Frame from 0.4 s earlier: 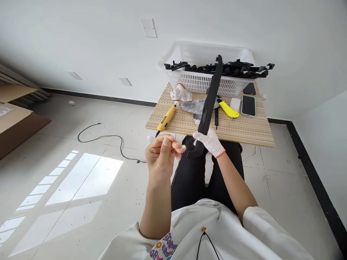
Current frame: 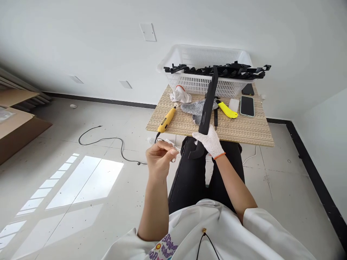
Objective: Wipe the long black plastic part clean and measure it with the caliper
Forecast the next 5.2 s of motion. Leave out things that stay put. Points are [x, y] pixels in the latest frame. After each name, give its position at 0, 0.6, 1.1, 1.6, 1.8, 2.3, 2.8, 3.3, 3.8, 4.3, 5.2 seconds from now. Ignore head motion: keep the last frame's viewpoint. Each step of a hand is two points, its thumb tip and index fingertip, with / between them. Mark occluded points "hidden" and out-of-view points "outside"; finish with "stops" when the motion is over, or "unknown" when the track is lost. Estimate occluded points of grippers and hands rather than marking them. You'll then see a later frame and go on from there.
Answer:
long black plastic part: [207, 110] [209, 113] [207, 109] [201, 107] [201, 107] [199, 107] [188, 109] [190, 108] [192, 110] stops
black caliper: [216, 115] [216, 115] [216, 115] [216, 115] [217, 109] [220, 94] [215, 82] [205, 93] [203, 97] [215, 89] [207, 98]
grey knitted cloth: [194, 109] [194, 109] [194, 109] [194, 109] [194, 109] [213, 108] [202, 106] stops
left hand: [177, 147]/[170, 153] [178, 143]/[173, 144] [198, 143]/[193, 131] [203, 141]/[194, 130] [203, 142]/[195, 130] [201, 143]/[195, 132] [197, 140]/[188, 131] [199, 141]/[191, 132] [201, 141]/[193, 133] stops
right hand: [194, 134]/[201, 126] [207, 132]/[204, 126] [207, 128]/[204, 126] [214, 113]/[218, 112] unknown

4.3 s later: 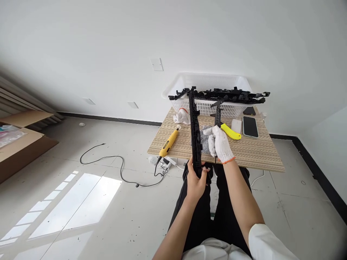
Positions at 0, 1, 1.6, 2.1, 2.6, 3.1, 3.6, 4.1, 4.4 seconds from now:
black caliper: [218, 118] [210, 124] [211, 123] [211, 125] [212, 125] [212, 124] [213, 149] [213, 155] [213, 156]
right hand: [214, 123]/[205, 132] [210, 123]/[202, 130] [210, 127]/[206, 128] [211, 127]/[213, 127] [211, 127]/[213, 129] [213, 127]/[214, 126] [214, 155]/[217, 156] [215, 162]/[217, 167] [216, 162]/[216, 168]

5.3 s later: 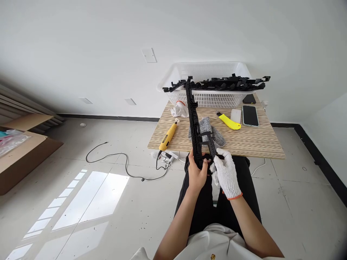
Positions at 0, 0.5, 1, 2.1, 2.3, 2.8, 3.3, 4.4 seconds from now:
black caliper: [212, 147] [216, 144] [215, 142] [214, 142] [214, 143] [228, 135] [213, 122] [217, 125]
left hand: [205, 159]/[196, 148] [207, 162]/[195, 145] [208, 162]/[197, 144] [209, 163]/[205, 149] [208, 162]/[205, 149] [203, 159]/[198, 145] [203, 159]/[198, 145] [205, 228]/[203, 203]
right hand: [215, 155]/[216, 151] [218, 152]/[219, 153] [219, 151]/[218, 151] [218, 152]/[218, 153] [218, 152]/[218, 152] [228, 146]/[229, 142] [217, 128]/[216, 124] [202, 140]/[202, 138]

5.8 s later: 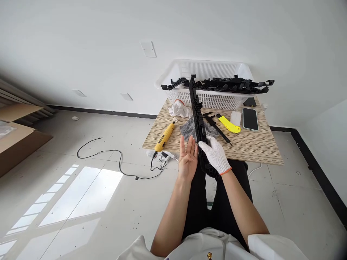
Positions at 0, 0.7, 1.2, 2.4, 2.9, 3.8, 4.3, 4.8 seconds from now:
long black plastic part: [198, 123] [198, 123] [198, 123] [198, 123] [198, 123] [202, 123] [210, 119] [210, 124]
left hand: [194, 158]/[185, 139] [193, 154]/[186, 157] [191, 151]/[185, 163] [189, 154]/[180, 163] [189, 154]/[181, 162] stops
right hand: [201, 141]/[200, 138] [200, 142]/[200, 140] [200, 142]/[200, 139] [200, 141]/[200, 140] [200, 141]/[201, 139] [202, 139]/[204, 142] [208, 136]/[211, 143] [209, 135]/[211, 141]

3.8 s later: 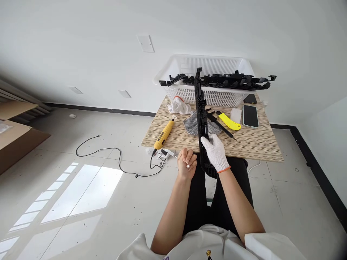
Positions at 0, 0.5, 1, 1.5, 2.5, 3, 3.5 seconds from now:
long black plastic part: [202, 121] [210, 116] [210, 121] [209, 121] [210, 118] [208, 120] [206, 122]
right hand: [202, 137]/[204, 139] [208, 134]/[211, 140] [209, 132]/[211, 139] [208, 132]/[210, 139] [209, 134]/[208, 139] unknown

